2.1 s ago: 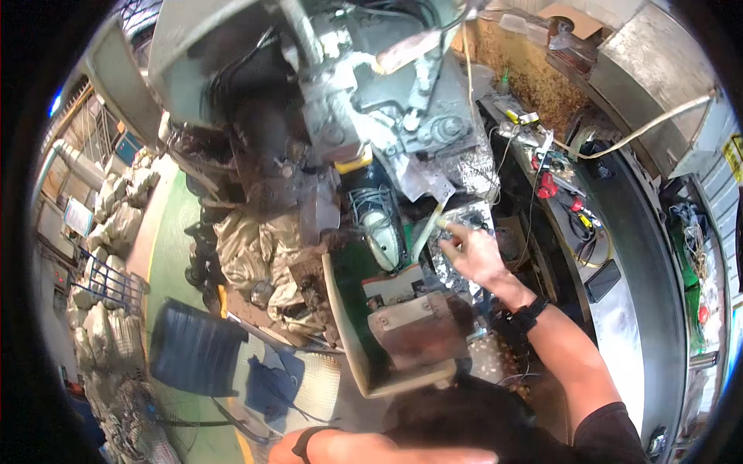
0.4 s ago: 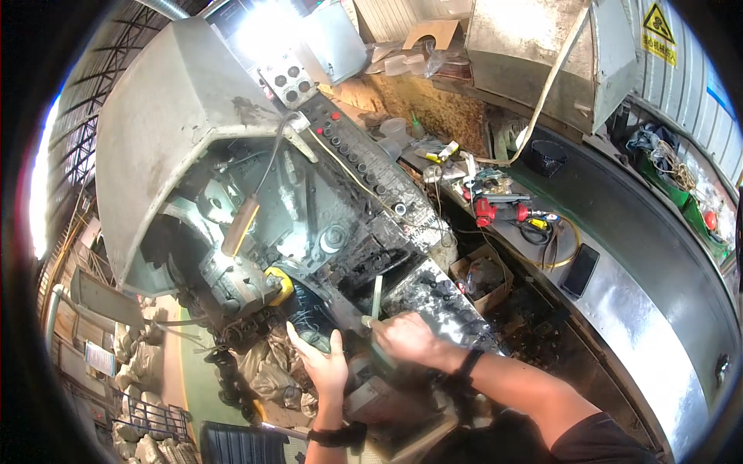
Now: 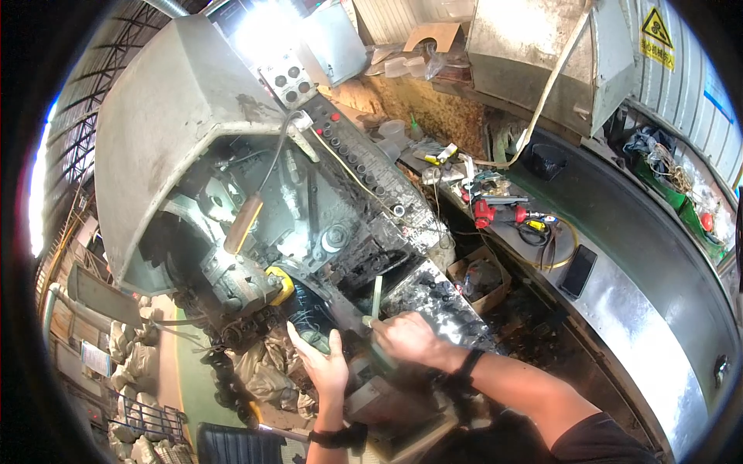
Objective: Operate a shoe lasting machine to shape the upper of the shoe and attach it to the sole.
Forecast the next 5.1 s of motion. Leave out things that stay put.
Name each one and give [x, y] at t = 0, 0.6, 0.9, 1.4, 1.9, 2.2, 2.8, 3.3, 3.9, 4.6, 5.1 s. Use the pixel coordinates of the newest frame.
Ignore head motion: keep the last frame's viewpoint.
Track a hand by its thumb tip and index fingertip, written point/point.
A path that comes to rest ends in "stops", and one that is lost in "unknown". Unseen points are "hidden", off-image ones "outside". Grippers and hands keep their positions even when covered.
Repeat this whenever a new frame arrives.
black lace-up shoe on a green last: [308, 313] [312, 323] [312, 323] [303, 341] [453, 390] [574, 350] hidden hidden hidden hidden hidden
black leather shoe upper: [544, 161] [544, 161] [544, 161] [544, 161] [544, 161] [544, 161] [544, 161] [544, 161] [624, 195] [661, 228] [690, 296]
green shoe last with white insole: hidden hidden hidden hidden [536, 145] [536, 145] [536, 145] [536, 145] [544, 151] [554, 160] [630, 233]
left hand: [334, 335]/[288, 322] [309, 350]/[305, 348] [294, 327]/[294, 327] [292, 347]/[297, 337] [384, 367]/[398, 327] [525, 312]/[519, 301] [542, 340]/[540, 334] [579, 240]/[578, 229] [593, 201]/[589, 200] [544, 177]/[542, 170] [614, 254]/[630, 249]
right hand: [381, 333]/[374, 321] [381, 331]/[381, 323] [327, 361]/[339, 295] [329, 349]/[342, 315] [521, 358]/[487, 368] [607, 355]/[592, 354] [661, 340]/[668, 332] [607, 353]/[617, 329] [636, 298]/[635, 303] [637, 275]/[644, 288] [659, 339]/[660, 334]

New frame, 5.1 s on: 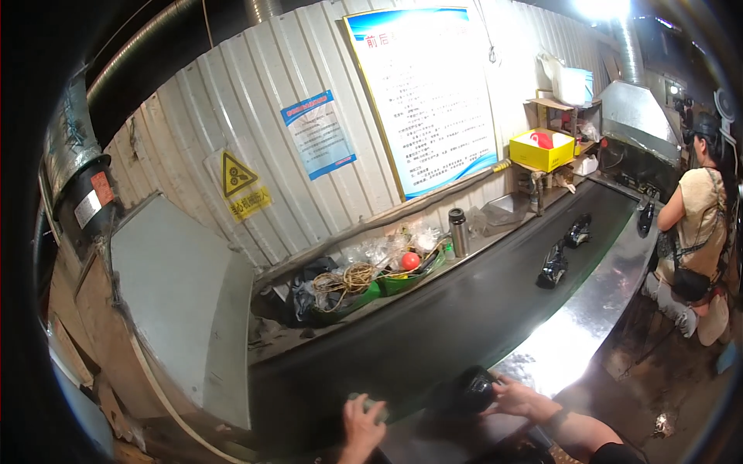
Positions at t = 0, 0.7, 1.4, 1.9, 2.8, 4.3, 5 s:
black leather shoe upper: [464, 392] [472, 422] [459, 422] [471, 434] hidden hidden hidden
left hand: [382, 422]/[384, 404] [435, 403]/[453, 404] [421, 406]/[420, 410] [456, 413]/[434, 419] unknown
right hand: [492, 386]/[488, 372] [514, 447]/[499, 440] [484, 455]/[489, 416] [509, 461]/[499, 433] outside unknown

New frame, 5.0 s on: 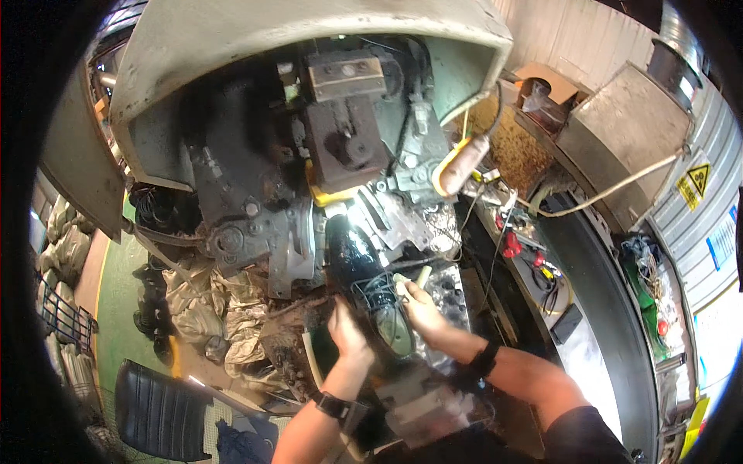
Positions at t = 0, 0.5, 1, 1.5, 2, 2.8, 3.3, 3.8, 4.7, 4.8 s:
black leather shoe upper: [358, 269] [351, 263] [362, 289] [359, 290] [355, 291] [354, 289] [356, 289] [356, 288] [450, 357] [477, 365]
green shoe last with white insole: [395, 331] [379, 315] [376, 316] [371, 315] [365, 315] [365, 317] [367, 318] [369, 315] [466, 372] [495, 379]
left hand: [337, 298]/[352, 290] [408, 313]/[340, 290] [397, 319]/[337, 289] unknown
right hand: [398, 285]/[396, 279] [427, 330]/[428, 321] [425, 329]/[428, 327] [423, 330]/[425, 328] [420, 331]/[421, 327] [422, 331]/[418, 324] [423, 331]/[423, 327] [422, 328]/[421, 315] [510, 350]/[477, 352] [519, 376]/[495, 365]

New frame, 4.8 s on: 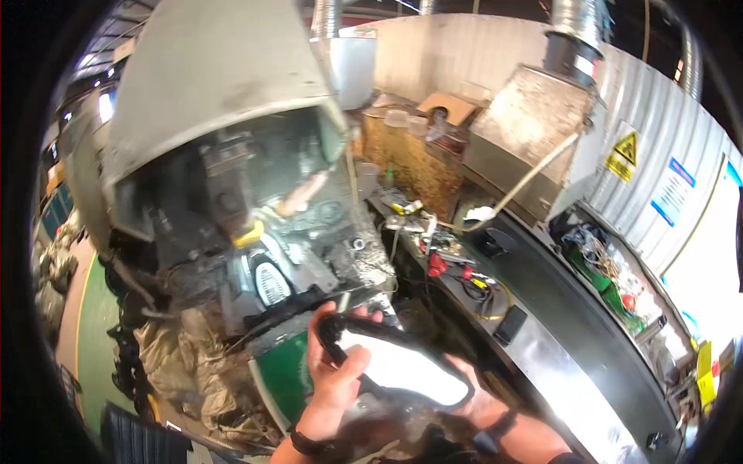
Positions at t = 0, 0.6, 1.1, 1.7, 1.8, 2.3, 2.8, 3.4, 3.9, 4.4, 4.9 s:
black leather shoe upper: [395, 362] [567, 386] [649, 415] stops
green shoe last with white insole: [406, 370] [566, 385] hidden hidden hidden hidden hidden hidden hidden hidden hidden
black leather shoe upper: [492, 242] [492, 242] [492, 242] [502, 249] [499, 262] [557, 340] [557, 352] [572, 381] [542, 372] [538, 384] [540, 382]
green shoe last with white insole: [479, 213] [479, 213] [479, 213] hidden hidden hidden [485, 241] [565, 344] [561, 364] [555, 385] [549, 404]
left hand: [368, 355]/[333, 303] [526, 368]/[525, 350] [506, 360]/[505, 354] [502, 259]/[501, 255] [505, 272]/[503, 270] [500, 242]/[500, 235] [473, 252]/[473, 237] [541, 387]/[549, 390] [540, 346]/[534, 350] [547, 365]/[534, 350] [544, 357]/[534, 354]
right hand: [443, 370]/[420, 364] [596, 390]/[589, 386] [552, 401]/[553, 399] [563, 392]/[565, 384] [561, 378]/[563, 374] [564, 360]/[563, 363] [564, 365]/[561, 371] [577, 416]/[571, 408] [535, 408]/[542, 392] [522, 417]/[547, 400] [531, 411]/[552, 396]

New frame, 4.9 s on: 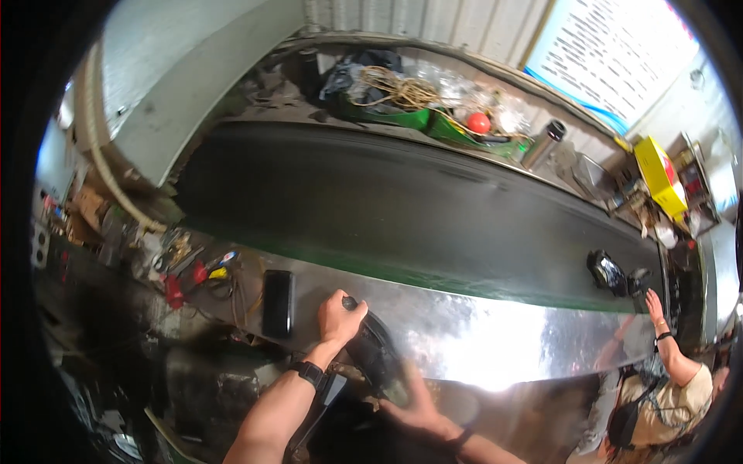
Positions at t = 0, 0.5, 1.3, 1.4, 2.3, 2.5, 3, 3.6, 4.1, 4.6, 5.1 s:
black leather shoe upper: [374, 350] [238, 437] [137, 463] [136, 460] [143, 443] [145, 448] [141, 447] [139, 452] [144, 460] stops
green shoe last with white insole: [396, 392] outside outside outside outside outside outside [165, 462] outside stops
left hand: [364, 303]/[349, 304] [207, 382]/[203, 385] outside/[154, 462] outside/[154, 460] [165, 457]/[172, 452] [165, 463]/[170, 456] outside [165, 463]/outside stops
right hand: [384, 398]/[407, 356] [267, 408]/[260, 383] [147, 451]/[146, 438] [146, 450]/[145, 435] [152, 435]/[153, 430] [153, 440]/[155, 436] [175, 444]/[163, 431] [173, 449]/[166, 439] stops

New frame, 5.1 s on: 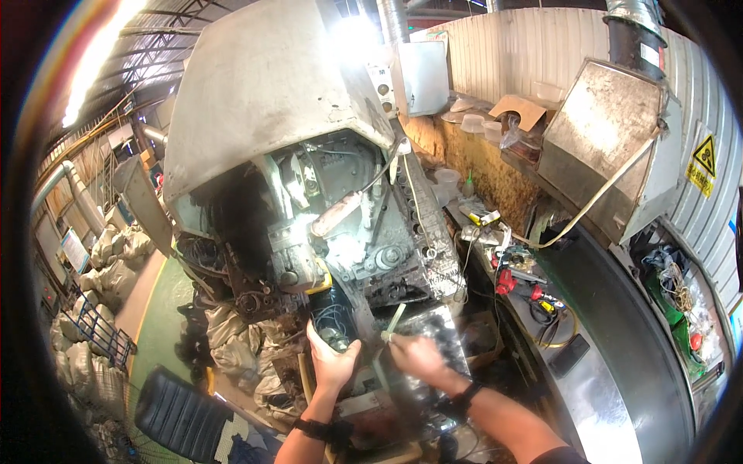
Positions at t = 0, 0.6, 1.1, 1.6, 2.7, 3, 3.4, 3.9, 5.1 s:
black leather shoe upper: [332, 316] [333, 315] [332, 316] [334, 315] [381, 387] [517, 393] [645, 452] hidden hidden
green shoe last with white insole: [337, 340] [337, 339] [335, 339] [342, 339] [496, 408] [543, 420] [638, 447] hidden hidden
black leather shoe upper: hidden hidden hidden hidden [572, 250] [572, 250] [572, 250] [572, 250] [599, 371]
left hand: [356, 344]/[312, 318] [357, 344]/[312, 318] [358, 344]/[313, 318] [360, 342]/[314, 318] [374, 369]/[364, 341] [494, 357]/[492, 352] [512, 398]/[511, 393] [523, 386]/[523, 382] [585, 261]/[582, 254]
right hand: [394, 344]/[389, 339] [392, 346]/[392, 340] [395, 346]/[393, 341] [391, 345]/[395, 342] [425, 446]/[428, 411] [535, 430]/[553, 403] [655, 460]/[650, 457] [574, 423]/[584, 409] [611, 381]/[620, 378]

